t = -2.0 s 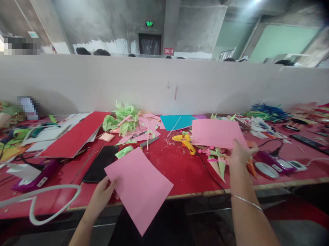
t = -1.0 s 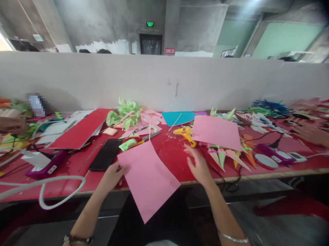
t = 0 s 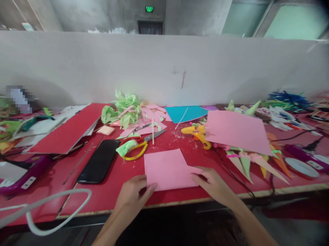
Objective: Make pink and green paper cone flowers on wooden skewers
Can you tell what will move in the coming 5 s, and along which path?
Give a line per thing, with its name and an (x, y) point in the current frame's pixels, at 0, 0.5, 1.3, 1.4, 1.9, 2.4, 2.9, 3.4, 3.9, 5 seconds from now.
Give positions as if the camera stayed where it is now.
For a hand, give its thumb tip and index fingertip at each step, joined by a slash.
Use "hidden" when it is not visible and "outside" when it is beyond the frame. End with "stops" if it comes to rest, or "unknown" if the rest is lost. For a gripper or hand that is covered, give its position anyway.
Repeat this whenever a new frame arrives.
left hand: (155, 183)/(154, 190) (156, 180)/(153, 180) (155, 174)/(149, 162) (155, 173)/(150, 162) (153, 171)/(150, 164) (152, 170)/(149, 161) (152, 170)/(148, 161) (161, 174)/(160, 161) (177, 186)/(175, 168) (184, 205)/(185, 178)
right hand: (191, 174)/(184, 173) (190, 171)/(193, 179) (189, 165)/(192, 173) (189, 165)/(192, 173) (188, 164)/(192, 172) (188, 164)/(192, 172) (189, 164)/(192, 172) (188, 165)/(192, 172) (192, 167)/(187, 163) (190, 165)/(186, 163)

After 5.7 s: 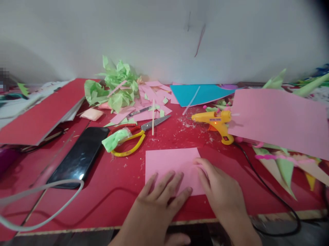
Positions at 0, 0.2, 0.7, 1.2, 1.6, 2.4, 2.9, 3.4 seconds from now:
folded pink paper: (174, 170) (175, 171) (173, 173) (176, 174) (177, 173) (177, 182) (184, 228) (203, 233)
left hand: (187, 240)/(193, 190) outside/(184, 198) (133, 244)/(151, 201) (131, 229)/(151, 198) (127, 223)/(152, 198) (183, 236)/(189, 208) (202, 224)/(189, 212) (135, 176)/(134, 183)
right hand: (203, 169)/(196, 161) (201, 168)/(195, 162) (201, 169)/(198, 162) (165, 237)/(160, 201) (202, 225)/(194, 195) (200, 229)/(188, 221) (214, 220)/(201, 218) (265, 220)/(245, 217)

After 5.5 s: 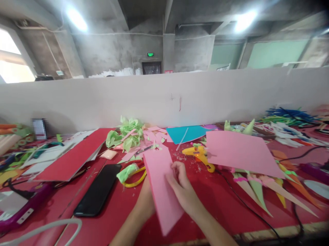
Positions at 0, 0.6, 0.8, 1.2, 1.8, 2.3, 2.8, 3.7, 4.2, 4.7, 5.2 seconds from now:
folded pink paper: (163, 188) (170, 191) (166, 182) (174, 178) (170, 197) (167, 194) (170, 199) (169, 196) (166, 198) (170, 208) (183, 238)
left hand: (166, 176)/(168, 171) (169, 186)/(170, 166) (165, 182)/(169, 171) (152, 172)/(148, 156) (158, 160)/(155, 172) (159, 162)/(151, 177) (160, 160)/(151, 177) (156, 160)/(152, 169) (161, 172)/(155, 176) (167, 176)/(160, 186) (178, 185)/(167, 195)
right hand: (168, 174)/(171, 171) (169, 174)/(165, 170) (168, 181)/(162, 168) (188, 165)/(193, 178) (192, 170)/(202, 186) (195, 176)/(205, 195) (191, 183)/(201, 200) (197, 184)/(207, 203) (194, 186)/(195, 198) (184, 183)/(182, 174) (179, 186)/(193, 204)

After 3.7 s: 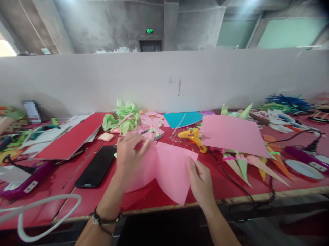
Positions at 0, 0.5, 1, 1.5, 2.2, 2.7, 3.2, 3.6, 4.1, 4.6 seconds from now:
folded pink paper: (160, 169) (158, 171) (160, 177) (169, 197) (165, 185) (161, 176) (163, 175) (165, 172) (179, 179) (192, 185)
left hand: (149, 139)/(146, 147) (154, 149)/(148, 153) (159, 152)/(152, 161) (168, 157)/(158, 166) (150, 147)/(147, 157) (154, 174)/(159, 162) (160, 177)/(160, 165) (161, 180)/(163, 166) (163, 177)/(164, 163) (164, 176)/(165, 163)
right hand: (188, 160)/(194, 175) (184, 161)/(184, 171) (174, 157)/(173, 149) (168, 157)/(180, 172) (174, 166)/(174, 166) (179, 155)/(179, 149) (180, 152)/(181, 145) (166, 157)/(163, 139) (186, 171)/(180, 172) (203, 181)/(197, 182)

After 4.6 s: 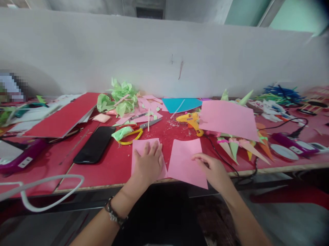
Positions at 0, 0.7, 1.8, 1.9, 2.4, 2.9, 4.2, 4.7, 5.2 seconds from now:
folded pink paper: (187, 163) (185, 152) (187, 157) (184, 155) (183, 155) (183, 155) (184, 151) stops
pink paper half sheet: (148, 159) (144, 152) (145, 148) stops
left hand: (161, 155)/(162, 144) (163, 160)/(167, 146) (177, 171)/(179, 148) (180, 168)/(179, 147) (181, 163)/(178, 141) (181, 167)/(178, 141) (177, 172)/(183, 158) (178, 173)/(185, 158) (177, 175)/(184, 158)
right hand: (198, 159)/(192, 161) (202, 153)/(188, 151) (198, 162)/(192, 164) (196, 160)/(192, 164) (181, 149)/(183, 151) (181, 148)/(185, 151) (188, 159)/(180, 156) (202, 167)/(190, 162) (209, 155)/(199, 151)

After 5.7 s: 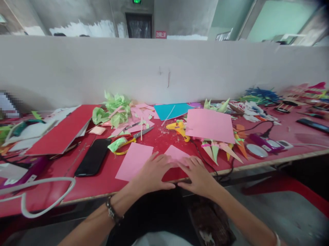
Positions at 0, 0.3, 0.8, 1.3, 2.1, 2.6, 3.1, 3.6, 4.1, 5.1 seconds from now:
folded pink paper: (176, 156) (174, 161) (171, 167) (168, 163) (169, 161) (168, 161) (167, 162) (168, 162) (169, 156) (175, 158)
left hand: (173, 188)/(176, 164) (175, 186)/(177, 165) (164, 178)/(170, 176) (161, 174)/(159, 174) (155, 176)/(165, 173) (148, 181)/(158, 173) (148, 182)/(158, 175) (148, 182)/(159, 175) (150, 169)/(158, 160) (167, 163)/(166, 153)
right hand: (178, 182)/(175, 163) (184, 180)/(176, 169) (182, 179)/(173, 174) (172, 172)/(173, 173) (172, 165)/(177, 170) (172, 177)/(159, 172) (188, 175)/(174, 171) (183, 167)/(173, 157) (179, 157)/(175, 161) (174, 147)/(171, 145)

